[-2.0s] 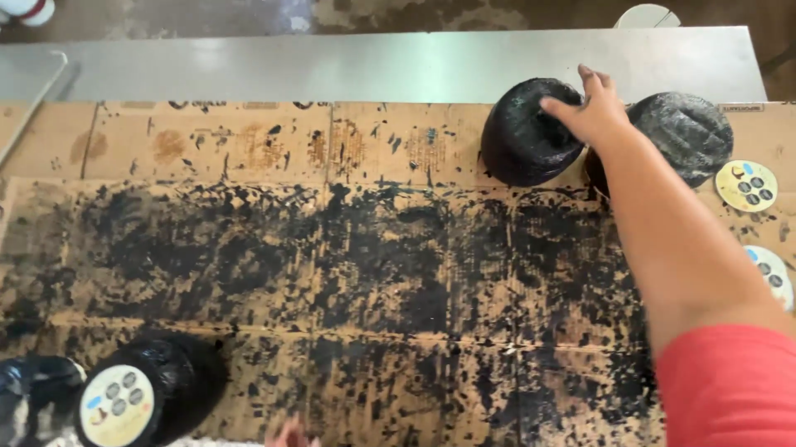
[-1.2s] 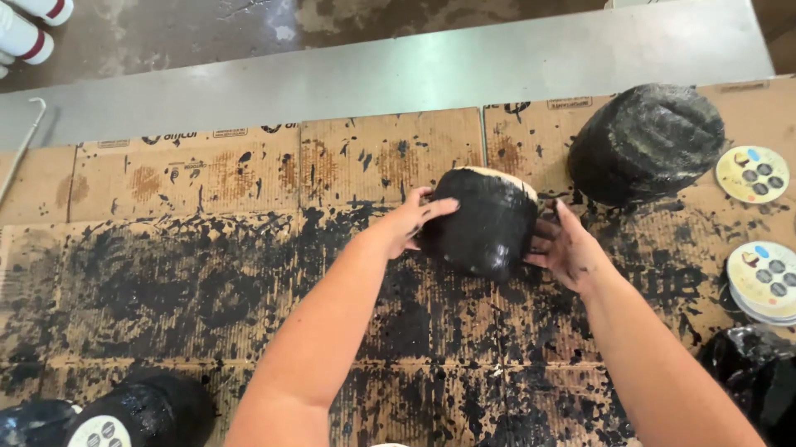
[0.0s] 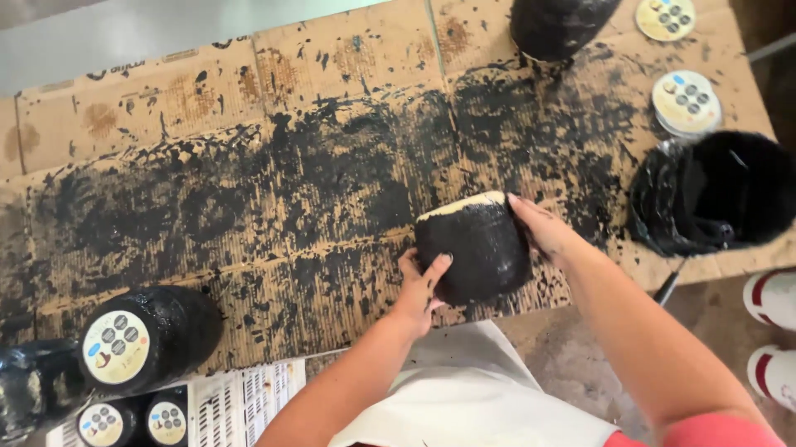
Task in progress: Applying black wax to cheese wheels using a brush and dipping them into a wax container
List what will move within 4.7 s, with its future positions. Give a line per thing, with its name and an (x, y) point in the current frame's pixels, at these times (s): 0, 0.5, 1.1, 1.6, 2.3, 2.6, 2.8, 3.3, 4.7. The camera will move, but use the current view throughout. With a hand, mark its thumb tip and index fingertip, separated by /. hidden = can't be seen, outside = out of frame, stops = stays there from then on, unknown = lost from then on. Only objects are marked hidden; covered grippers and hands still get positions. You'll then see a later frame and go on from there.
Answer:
black-waxed cheese wheel: (473, 248) (474, 245) (480, 242) (486, 242) (490, 243) (486, 246) (485, 245) (480, 240) (488, 244)
small paint roller: (688, 252) (692, 256) (714, 228) (715, 216) (727, 176) (755, 212) (731, 225) (520, 271) (653, 264)
left hand: (450, 250)/(421, 247) (453, 243)/(414, 236) (459, 238)/(422, 230) (464, 237)/(421, 226) (470, 238)/(422, 223) (469, 240)/(419, 223) (464, 241)/(415, 221) (465, 237)/(415, 218) (486, 224)/(438, 202)
right hand: (502, 196)/(507, 197) (657, 280)/(698, 279) (728, 259)/(721, 272) (746, 240)/(739, 264) (746, 199)/(741, 210) (792, 221)/(781, 240) (753, 255)/(736, 264) (561, 282)/(557, 287) (667, 290)/(647, 294)

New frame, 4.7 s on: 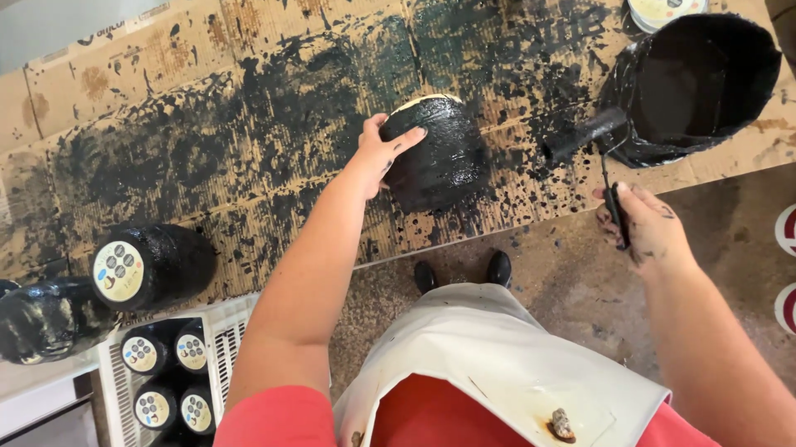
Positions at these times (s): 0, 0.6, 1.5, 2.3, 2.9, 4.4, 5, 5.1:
black-waxed cheese wheel: (434, 153) (475, 171) (432, 198) (425, 191) (444, 209) (426, 195) stops
small paint roller: (602, 159) (618, 162) (470, 186) (500, 193) (516, 184) (437, 115) (427, 129) (450, 128)
left hand: (422, 127)/(388, 117) (490, 178)/(456, 117) (415, 242)/(393, 182) (402, 229)/(381, 171) (444, 265)/(391, 212) (375, 235)/(352, 170) (339, 251)/(322, 223) (333, 261)/(317, 237)
right hand: (618, 186)/(600, 193) (639, 194)/(616, 199) (518, 200)/(507, 187) (533, 223)/(525, 217) (547, 212)/(541, 210) (481, 147)/(479, 131) (464, 123)/(469, 110) (492, 120)/(492, 120)

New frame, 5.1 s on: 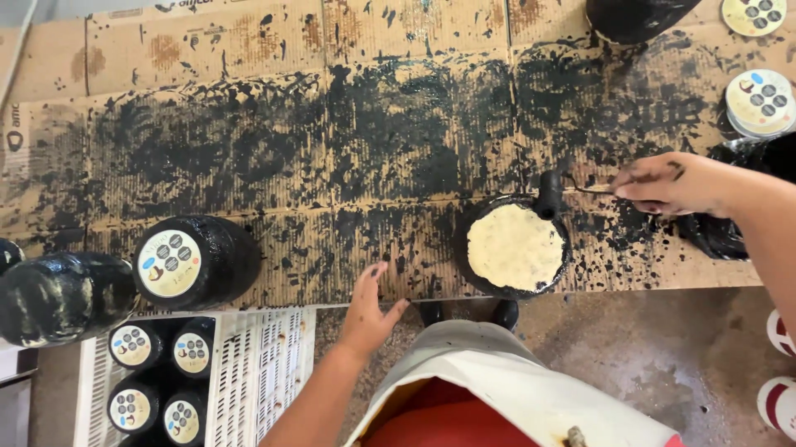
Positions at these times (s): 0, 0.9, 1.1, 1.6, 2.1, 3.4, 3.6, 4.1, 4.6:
small paint roller: (567, 190) (559, 198) (591, 218) (575, 242) (539, 239) (497, 212) (522, 228) (516, 227) (591, 262)
left hand: (407, 297)/(386, 265) (403, 313)/(394, 280) (400, 312)/(392, 279) (400, 324)/(386, 292) (391, 331)/(378, 298) (409, 333)/(397, 300) (405, 337)/(391, 302) (402, 332)/(394, 297) (403, 322)/(394, 290)
right hand: (622, 194)/(614, 192) (605, 233)/(603, 217) (632, 253)/(636, 243) (623, 281)/(626, 260) (579, 284)/(586, 272) (525, 261)/(531, 249) (549, 275)/(553, 259) (547, 272)/(539, 260) (620, 309)/(608, 302)

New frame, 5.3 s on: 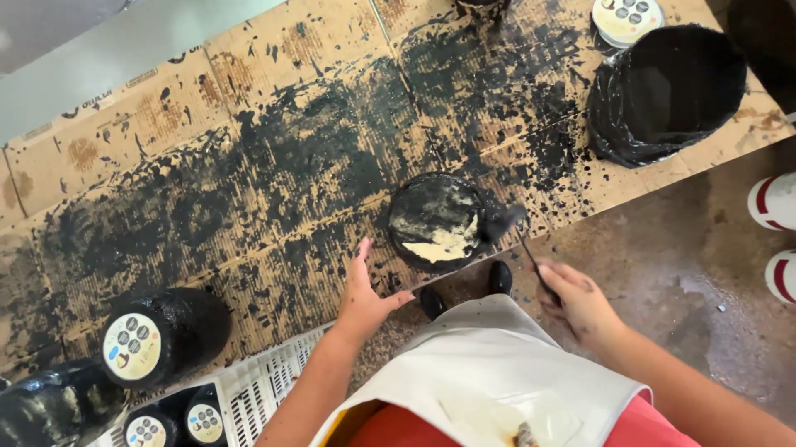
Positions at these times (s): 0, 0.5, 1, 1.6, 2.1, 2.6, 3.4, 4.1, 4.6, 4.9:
black-waxed cheese wheel: (437, 222) (433, 224) (439, 214) (452, 214) stops
small paint roller: (516, 236) (508, 236) (720, 60) (667, 101) (665, 94) (578, 137) (473, 155) (538, 188) (452, 183) (443, 190)
left hand: (413, 292)/(365, 241) (443, 280)/(372, 226) (450, 260)/(374, 226) (488, 254)/(407, 251) (488, 270)/(405, 261) (480, 299)/(410, 286) (434, 329)/(382, 306) (415, 332)/(372, 303) (413, 340)/(369, 305) (399, 345)/(362, 313)
right hand: (539, 269)/(530, 264) (544, 263)/(533, 258) (745, 110)/(735, 110) (700, 125)/(695, 118) (697, 114)/(688, 109) (623, 164)/(602, 167) (512, 173)/(502, 171) (571, 217)/(559, 216) (489, 213)/(486, 199) (483, 220)/(477, 211)

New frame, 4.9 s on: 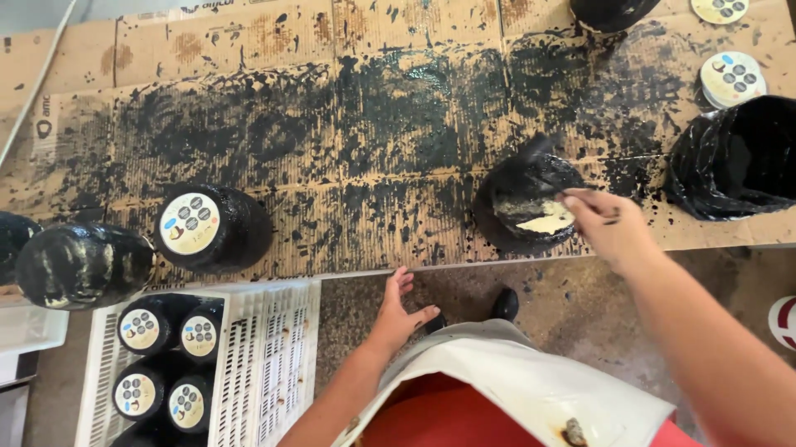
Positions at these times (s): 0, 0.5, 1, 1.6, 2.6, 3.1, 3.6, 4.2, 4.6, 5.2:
small paint roller: (537, 169) (529, 189) (557, 193) (547, 191) (599, 198) (598, 214) (782, 162) (744, 158) (761, 154) (650, 197)
left hand: (437, 306)/(405, 268) (427, 313)/(399, 273) (413, 316)/(390, 280) (420, 311)/(400, 276) (442, 307)/(416, 271) (466, 301)/(438, 264) (479, 295)/(444, 260) (480, 294)/(444, 259) (491, 291)/(448, 256) (485, 299)/(443, 264)
right hand: (570, 206)/(562, 199) (551, 229)/(550, 222) (581, 239)/(569, 232) (570, 231)/(569, 221) (639, 227)/(632, 219) (639, 245)/(630, 237) outside (766, 184)/(759, 181) (775, 188)/(767, 187) (695, 235)/(673, 229)

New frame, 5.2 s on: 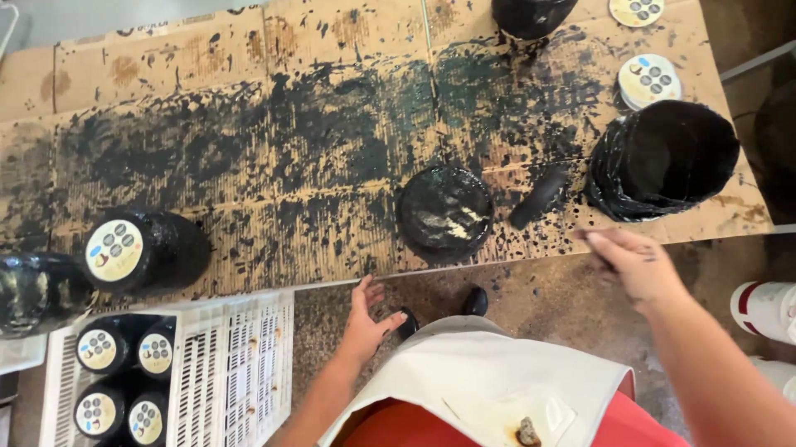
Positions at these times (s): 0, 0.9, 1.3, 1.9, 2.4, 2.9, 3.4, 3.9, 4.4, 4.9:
small paint roller: (553, 205) (487, 217) (483, 218) (477, 181) (465, 204) (523, 215) (525, 233) (554, 213) (496, 207) (502, 228)
left hand: (404, 310)/(370, 277) (397, 321)/(365, 285) (397, 319)/(369, 281) (403, 323)/(374, 283) (405, 322)/(376, 282) (404, 307)/(377, 267) (410, 281)/(378, 249) (357, 226)/(381, 224) (363, 242)/(382, 241) (372, 232)/(388, 227)
right hand: (592, 241)/(576, 235) (525, 247)/(521, 231) (514, 241)/(509, 236) (514, 213)/(514, 203) (496, 230)/(497, 222) (562, 232)/(556, 226) (556, 259)/(551, 253) (565, 252)/(568, 237) (526, 228)/(530, 235) (535, 248)/(539, 249)

